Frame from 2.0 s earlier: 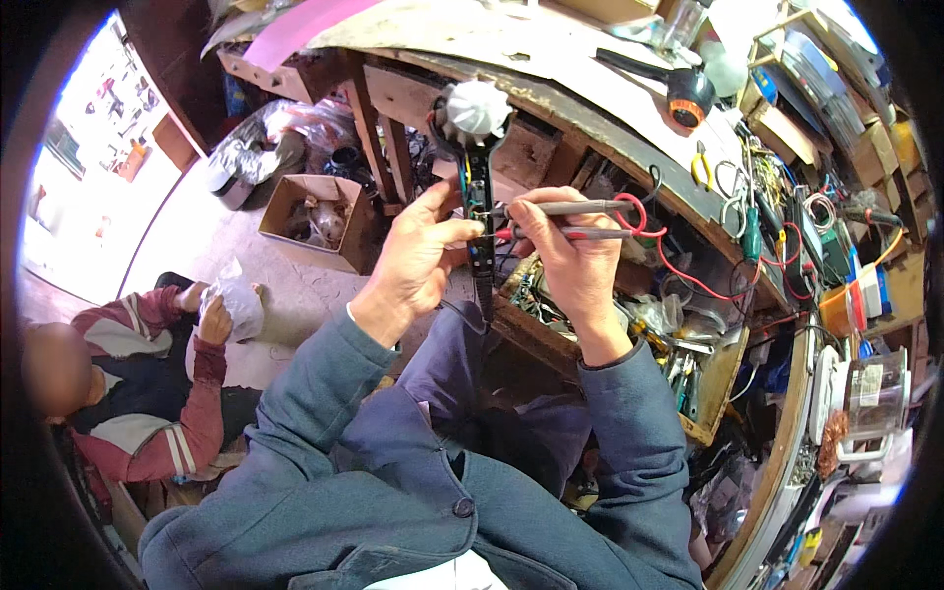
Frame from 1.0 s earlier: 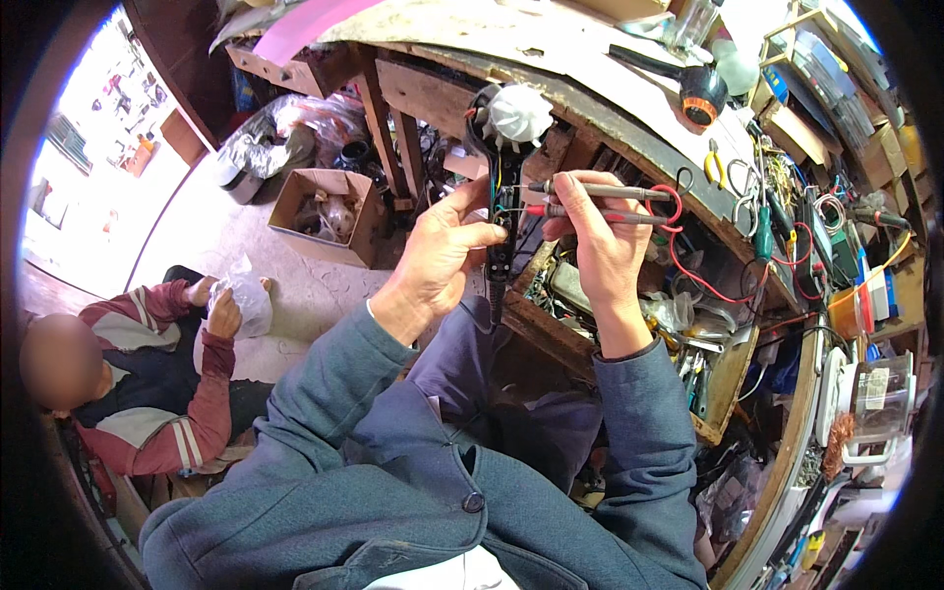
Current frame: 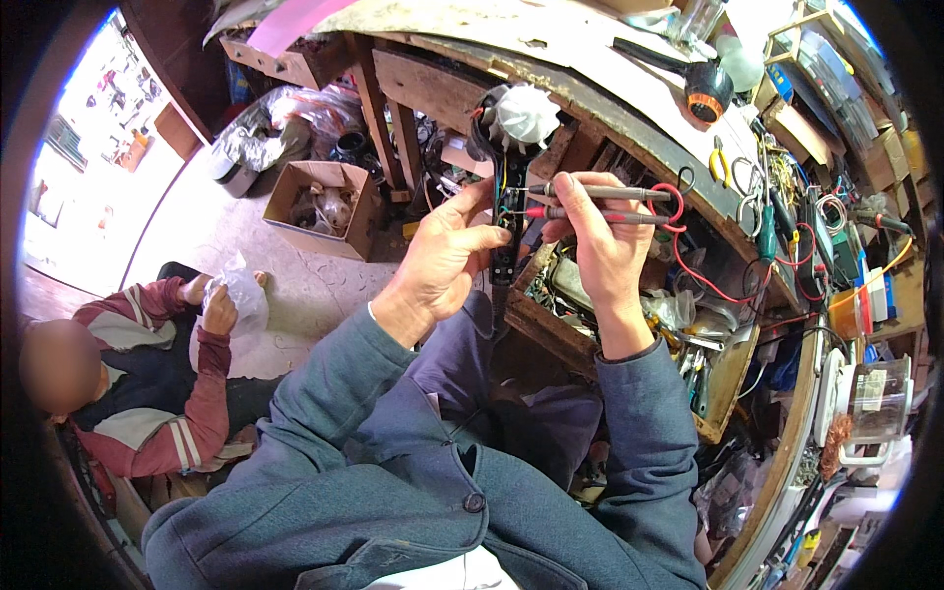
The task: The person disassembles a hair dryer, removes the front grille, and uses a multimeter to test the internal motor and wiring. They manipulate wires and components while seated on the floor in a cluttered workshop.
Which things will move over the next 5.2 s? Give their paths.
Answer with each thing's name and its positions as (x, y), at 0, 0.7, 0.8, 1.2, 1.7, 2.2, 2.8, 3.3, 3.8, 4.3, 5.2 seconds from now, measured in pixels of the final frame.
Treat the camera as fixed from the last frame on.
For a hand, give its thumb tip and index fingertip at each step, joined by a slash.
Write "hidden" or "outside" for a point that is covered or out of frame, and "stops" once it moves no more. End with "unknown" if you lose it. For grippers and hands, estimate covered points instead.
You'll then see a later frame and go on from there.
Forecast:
opened black hair dryer body with white fan: (510, 173) (493, 183) (488, 181) (480, 176) (484, 177) (491, 182) (511, 176) (524, 173) (522, 177) (512, 172) (510, 174)
pair of red and black multimeter probes: (596, 204) (575, 202) (572, 199) (570, 201) (569, 200) (563, 201) (593, 205) (593, 203) (589, 206) (588, 209) (585, 213)
left hand: (507, 232)/(512, 182) (485, 202)/(494, 187) (480, 203)/(492, 184) (471, 198)/(476, 175) (476, 198)/(482, 172) (485, 202)/(492, 198) (500, 206)/(506, 179) (514, 197)/(522, 175) (513, 202)/(522, 174) (505, 197)/(506, 171) (502, 199)/(505, 174)
right hand: (564, 180)/(561, 184) (544, 185)/(548, 188) (541, 185)/(546, 189) (535, 185)/(541, 191) (534, 187)/(540, 193) (533, 184)/(530, 190) (553, 184)/(551, 182) (556, 181)/(557, 184) (553, 183)/(553, 184) (549, 184)/(550, 187) (544, 189)/(549, 189)

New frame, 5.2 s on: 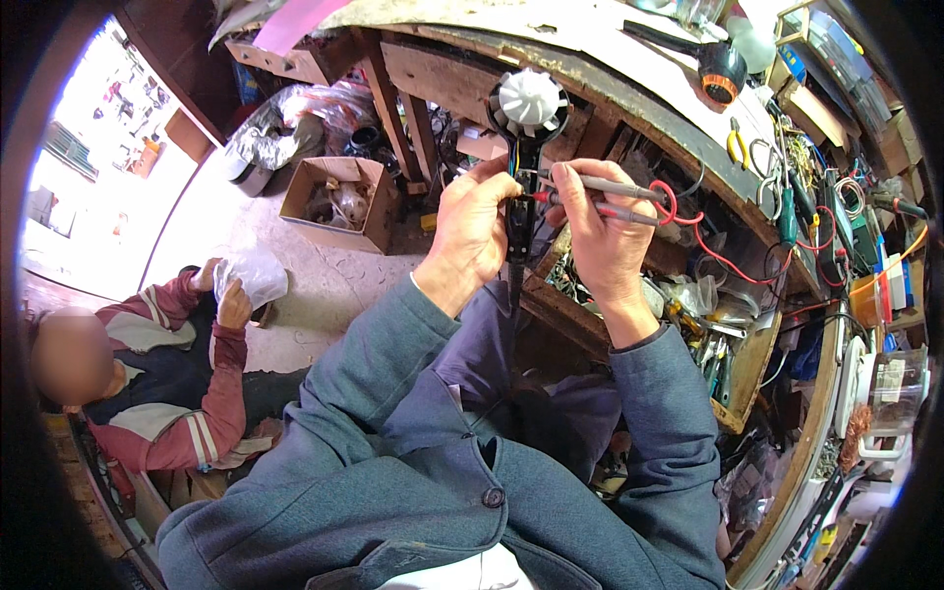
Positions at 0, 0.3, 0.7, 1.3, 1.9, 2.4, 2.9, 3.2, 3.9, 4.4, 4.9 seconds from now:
opened black hair dryer body with white fan: (524, 159) (521, 159) (506, 165) (495, 163) (498, 161) (514, 140) (536, 154) (543, 153) (528, 171) (526, 175) (521, 174)
pair of red and black multimeter probes: (602, 196) (599, 200) (581, 204) (568, 193) (569, 190) (617, 166) (589, 184) (602, 172) (586, 178) (584, 175) (579, 176)
left hand: (517, 184)/(519, 160) (514, 185)/(516, 161) (501, 181)/(501, 163) (486, 183)/(494, 156) (493, 179)/(499, 159) (516, 179)/(507, 141) (520, 191)/(518, 146) (531, 191)/(523, 143) (522, 208)/(521, 185) stops
right hand: (558, 172)/(563, 172) (555, 174)/(560, 174) (544, 178)/(554, 179) (534, 175)/(549, 174) (537, 172)/(551, 176) (580, 161)/(577, 171) (544, 186)/(547, 175) (543, 182)/(565, 162) (532, 196)/(544, 177) (528, 197)/(537, 177) (524, 196)/(532, 180)

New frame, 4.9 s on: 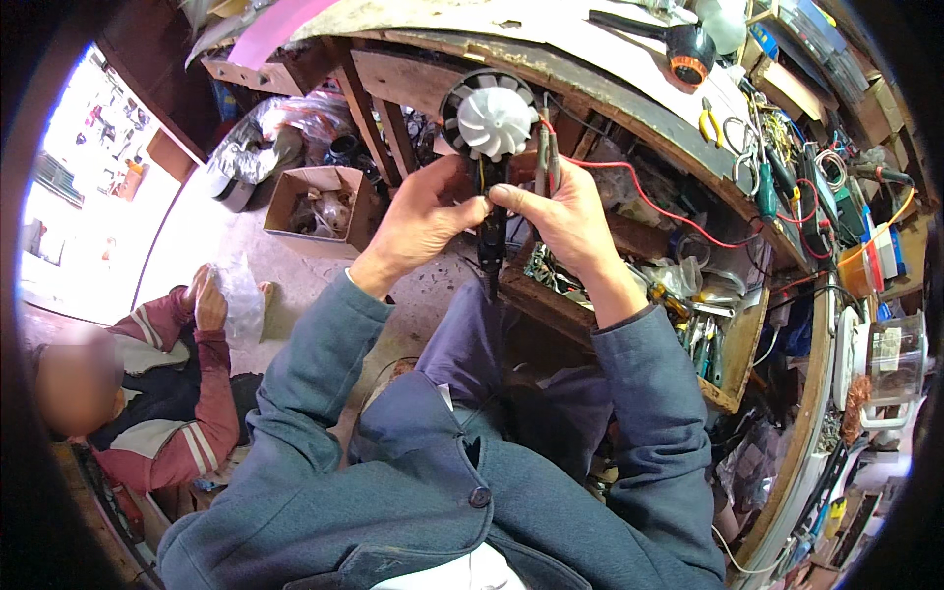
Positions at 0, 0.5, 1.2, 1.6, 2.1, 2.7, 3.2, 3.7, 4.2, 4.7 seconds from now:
opened black hair dryer body with white fan: (490, 170) (457, 151) (463, 154) (465, 153) (464, 154) (441, 157) stops
pair of red and black multimeter probes: (547, 167) (576, 169) (565, 172) (562, 175) (559, 176) (538, 182) (537, 179) stops
left hand: (488, 203)/(489, 173) (464, 176)/(459, 163) (468, 187)/(465, 161) (471, 186)/(467, 165) (465, 188)/(467, 167) (446, 185)/(449, 160) (437, 187)/(442, 161) (434, 187)/(435, 160) stops
right hand: (494, 191)/(502, 174) (571, 134)/(544, 147) (527, 159)/(525, 159) (523, 162)/(521, 159) (520, 163)/(518, 161) (500, 167)/(496, 175) stops

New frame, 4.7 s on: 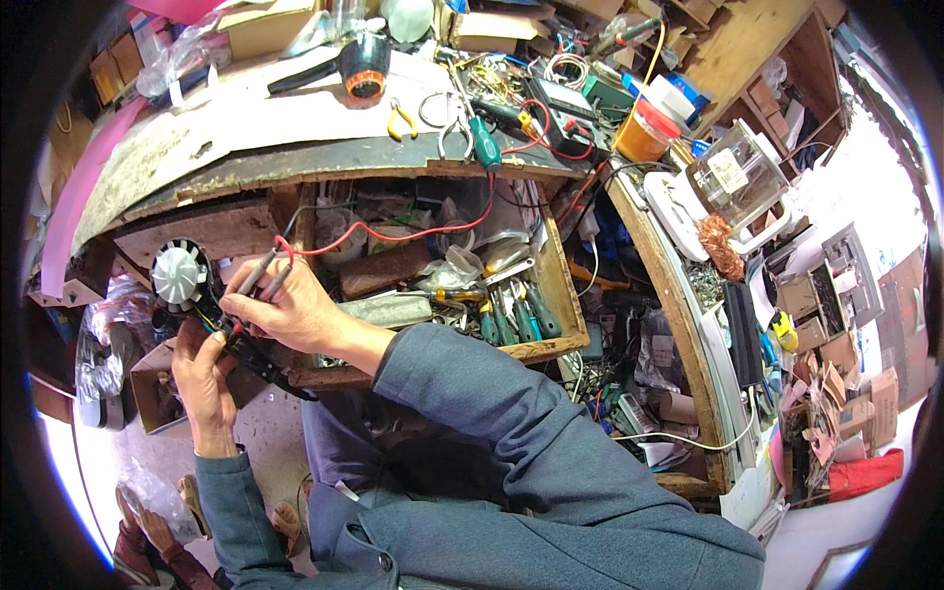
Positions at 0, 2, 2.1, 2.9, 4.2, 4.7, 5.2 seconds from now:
opened black hair dryer body with white fan: (207, 307) (212, 272) (213, 272) (209, 290) (193, 292) (182, 308) (182, 306)
left hand: (216, 335)/(206, 310) (219, 303)/(208, 274) (221, 303)/(210, 275) (240, 348)/(226, 295) (222, 331)/(209, 298) (211, 343)/(203, 308) (215, 341)/(207, 311)
right hand: (227, 303)/(237, 307) (245, 324)/(250, 316) (246, 324)/(251, 316) (253, 343)/(248, 321) (238, 293)/(241, 289) (226, 306)/(230, 311) (234, 306)/(232, 306)

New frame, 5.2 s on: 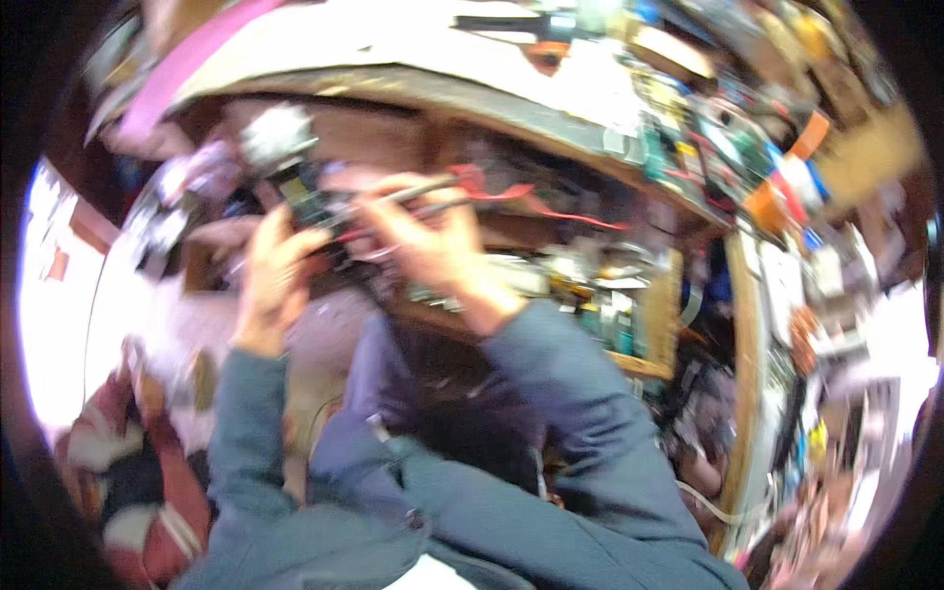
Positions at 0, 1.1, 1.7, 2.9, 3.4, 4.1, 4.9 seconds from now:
opened black hair dryer body with white fan: (298, 186) (317, 185) (307, 193) (321, 183) (329, 185) (304, 200) (311, 181)

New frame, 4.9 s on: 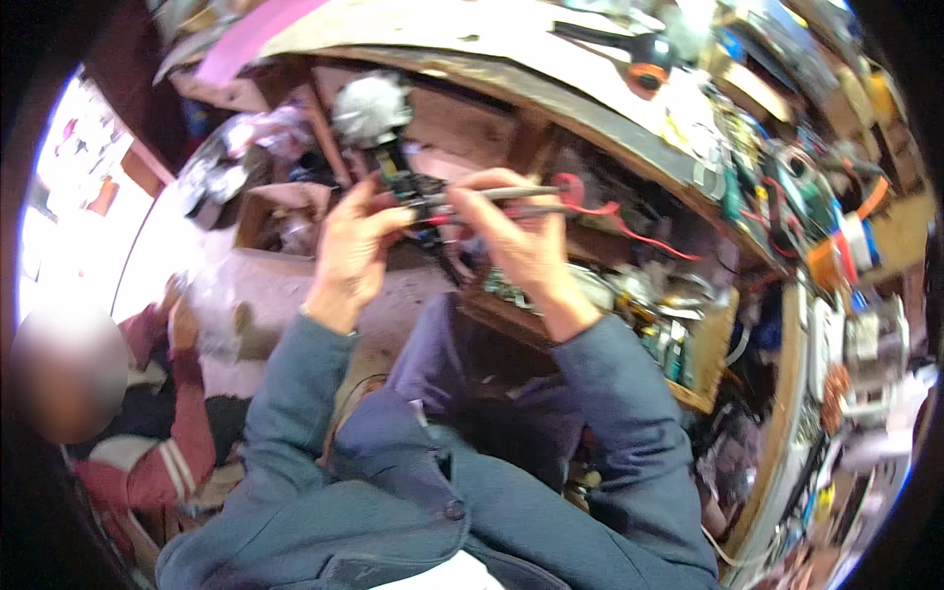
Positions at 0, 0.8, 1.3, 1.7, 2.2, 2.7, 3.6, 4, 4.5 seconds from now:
opened black hair dryer body with white fan: (392, 159) (405, 132) (400, 134) (403, 134) (406, 133) (402, 136) (381, 145) (379, 146) (399, 142)
pair of red and black multimeter probes: (499, 205) (527, 195) (523, 194) (523, 194) (526, 192) (524, 194) (506, 202) (504, 201) (513, 199)
left hand: (404, 214)/(399, 172) (417, 187)/(409, 145) (417, 185)/(404, 145) (414, 188)/(408, 149) (420, 188)/(413, 149) (419, 188)/(411, 150) (390, 190)/(386, 152) (388, 192)/(385, 154) (412, 191)/(404, 157)
right hand: (452, 195)/(449, 196) (485, 175)/(484, 168) (483, 176)/(481, 173) (489, 174)/(487, 171) (491, 173)/(489, 170) (490, 175)/(488, 172) (457, 180)/(457, 188) (458, 182)/(457, 191) (471, 182)/(471, 179)

